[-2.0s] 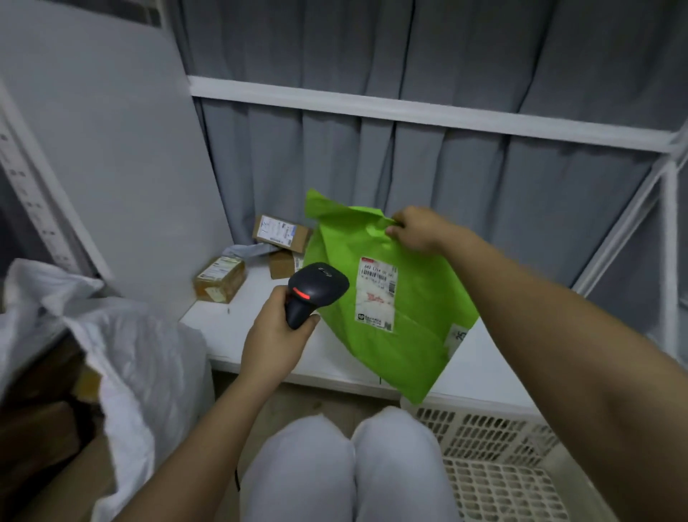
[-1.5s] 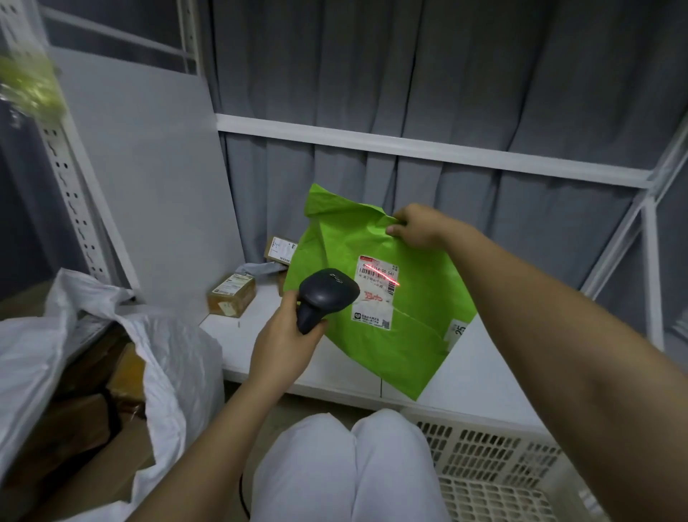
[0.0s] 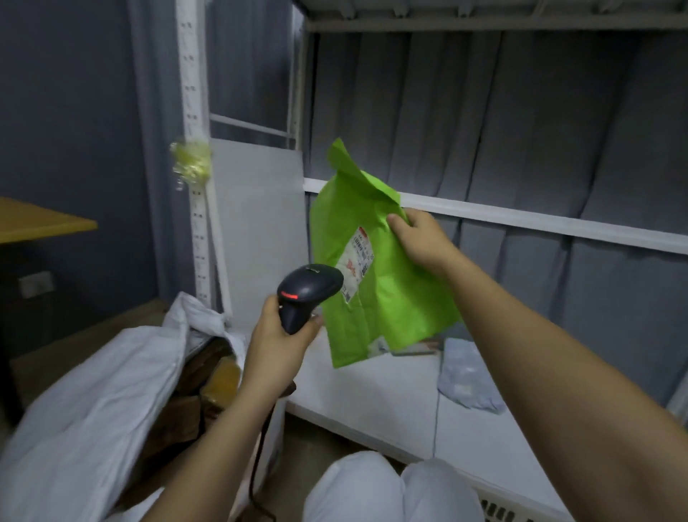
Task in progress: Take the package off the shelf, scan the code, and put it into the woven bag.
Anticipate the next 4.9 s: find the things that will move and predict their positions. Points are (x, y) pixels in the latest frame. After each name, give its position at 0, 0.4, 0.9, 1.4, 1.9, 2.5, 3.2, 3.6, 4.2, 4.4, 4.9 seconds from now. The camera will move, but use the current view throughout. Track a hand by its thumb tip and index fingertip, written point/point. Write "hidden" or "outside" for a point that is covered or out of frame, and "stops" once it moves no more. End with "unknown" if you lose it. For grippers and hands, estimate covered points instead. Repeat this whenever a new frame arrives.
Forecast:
black barcode scanner: (303, 296) (66, 309) (109, 393) (135, 389) outside outside outside outside outside outside outside
green plastic mailer: (376, 264) (231, 281) (212, 358) (214, 372) (77, 381) (104, 391) (117, 398) (133, 383) (116, 391) (122, 396) (91, 398)
white woven bag with red print: (140, 430) (140, 430) (140, 430) (90, 484) outside outside outside outside outside outside (4, 393)
left hand: (319, 316)/(300, 306) (102, 330)/(59, 314) (142, 420)/(100, 406) (142, 417)/(124, 400) outside outside outside outside outside outside outside
right hand: (389, 213)/(382, 225) (254, 192)/(255, 218) (239, 263)/(253, 275) (221, 299)/(229, 309) (16, 402)/(38, 391) (79, 408)/(78, 321) (88, 386)/(56, 334) (143, 326)/(140, 312) (128, 425)/(139, 391) (157, 378)/(172, 334) (88, 411)/(99, 380)

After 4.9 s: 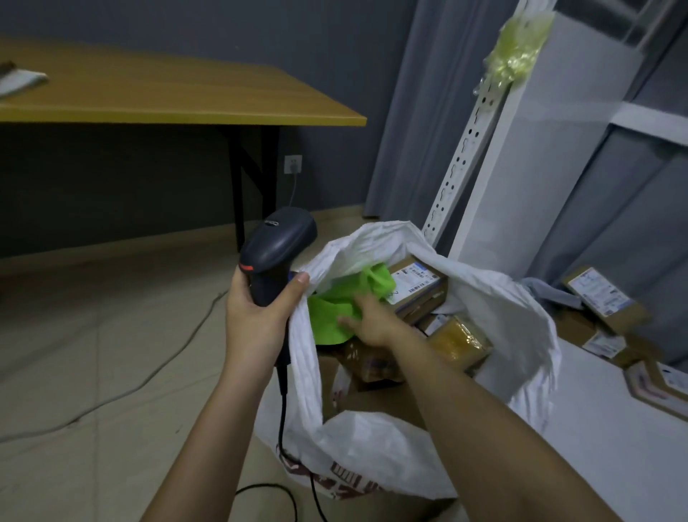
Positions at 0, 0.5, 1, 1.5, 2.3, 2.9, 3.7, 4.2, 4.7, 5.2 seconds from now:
black barcode scanner: (272, 256) (330, 276) (665, 421) outside outside (686, 440) (630, 443) (675, 406) (666, 420) (672, 429)
green plastic mailer: (344, 305) (360, 325) stops
pale gray plastic mailer: outside outside outside outside outside (639, 515) outside (656, 475) (672, 465) (673, 470)
white woven bag with red print: (403, 377) (385, 379) (367, 353) stops
left hand: (304, 276)/(276, 250) (363, 306)/(332, 276) outside/(659, 412) outside outside outside (638, 462)/(631, 450) outside/(674, 410) (678, 447)/(662, 423) (679, 453)/(660, 424)
right hand: (339, 314)/(347, 286) (433, 330)/(421, 312) outside/(669, 415) outside outside outside/(687, 521) (661, 498)/(687, 484) outside outside outside

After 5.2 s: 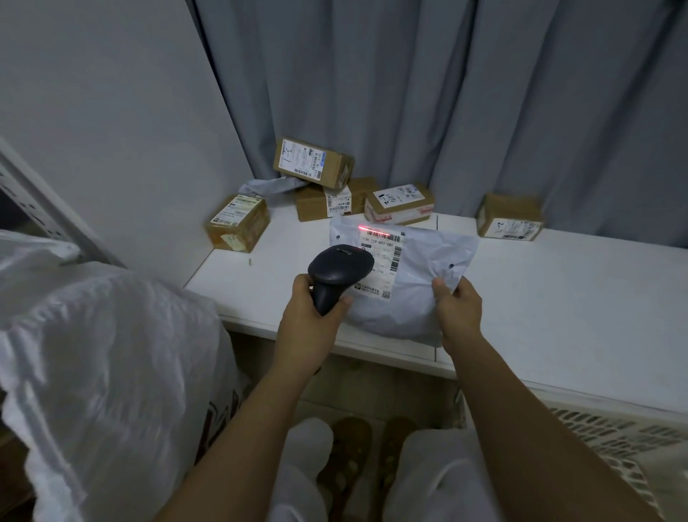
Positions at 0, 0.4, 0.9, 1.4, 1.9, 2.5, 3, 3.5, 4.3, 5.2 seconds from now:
black barcode scanner: (334, 277) (332, 278) (329, 274) (207, 261) hidden hidden hidden hidden (438, 191) (434, 213)
pale gray plastic mailer: (400, 280) (399, 280) (395, 279) (347, 197) outside outside outside (47, 422) stops
small brown box marked 2-3: (510, 217) (510, 217) (510, 217) (510, 217) (510, 217) (510, 217) (510, 217) (510, 217) (510, 217) (486, 230)
left hand: (348, 295)/(326, 279) (347, 296)/(324, 279) (345, 295)/(323, 277) (250, 288)/(207, 263) unknown
right hand: (441, 274)/(446, 273) (439, 274)/(446, 274) (437, 275)/(442, 272) (418, 212)/(413, 210) unknown

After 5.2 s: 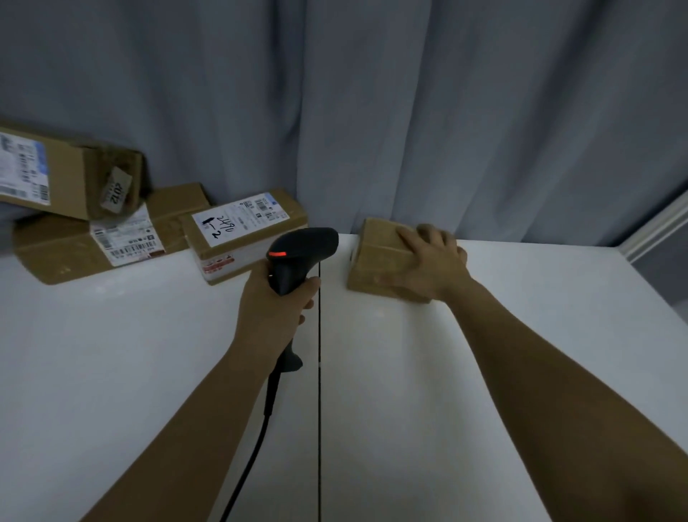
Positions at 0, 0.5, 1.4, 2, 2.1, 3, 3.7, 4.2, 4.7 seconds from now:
black barcode scanner: (295, 258) (196, 307) hidden hidden hidden hidden hidden hidden hidden
small brown box marked 2-3: (391, 262) (307, 371) hidden hidden hidden hidden hidden hidden hidden
left hand: (314, 278)/(297, 266) (234, 332)/(204, 314) unknown
right hand: (380, 275)/(403, 222) (305, 370)/(338, 308) unknown

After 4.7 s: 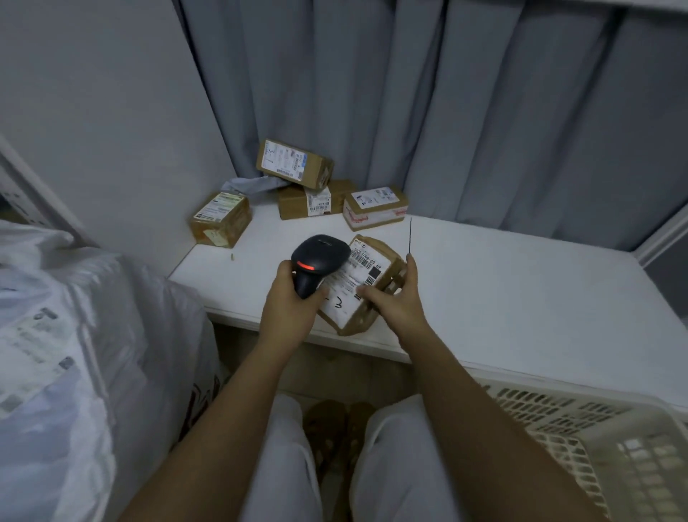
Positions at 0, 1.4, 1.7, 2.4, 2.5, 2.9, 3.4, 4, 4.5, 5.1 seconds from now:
black barcode scanner: (315, 264) hidden hidden hidden hidden hidden (111, 407) (335, 216) (340, 200) (328, 227)
small brown box marked 2-3: (360, 283) outside outside outside stops
brown box with white and red tape: (375, 207) (375, 207) (375, 207) (375, 207) (375, 207) (375, 207) (375, 207) (375, 207) (376, 208) (376, 237)
white woven bag with red print: (97, 371) (98, 415) (113, 397) (113, 388) (120, 387) (114, 373) stops
right hand: (360, 290)/(406, 254) outside outside outside outside outside (243, 357)/(260, 314) (385, 250)/(388, 246) (391, 206)/(406, 200) (401, 232)/(408, 229)

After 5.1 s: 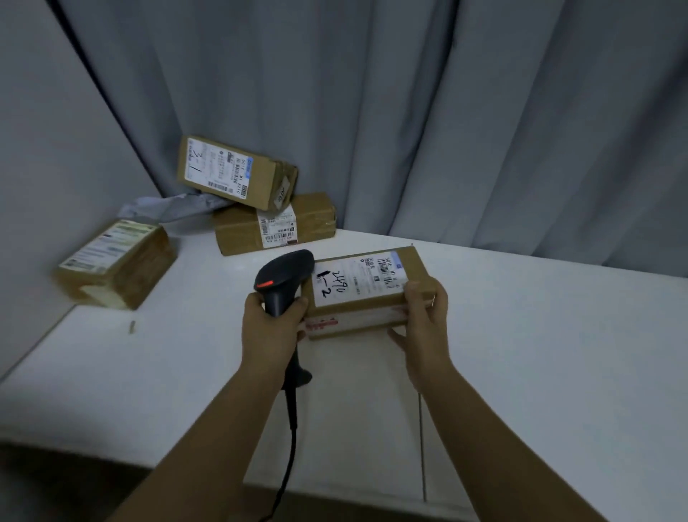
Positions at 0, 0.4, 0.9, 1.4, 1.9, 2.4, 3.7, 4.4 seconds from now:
black barcode scanner: (281, 283) (176, 390) outside outside outside outside hidden hidden
brown box with white and red tape: (365, 290) (396, 349) (376, 440) (390, 444) (387, 439) (374, 442) hidden hidden
left hand: (303, 298)/(284, 290) (230, 435)/(170, 377) outside outside outside outside unknown
right hand: (408, 285)/(417, 277) (450, 372)/(501, 343) (421, 453)/(482, 377) (415, 437)/(466, 368) (417, 433)/(468, 366) (428, 459)/(484, 376) unknown

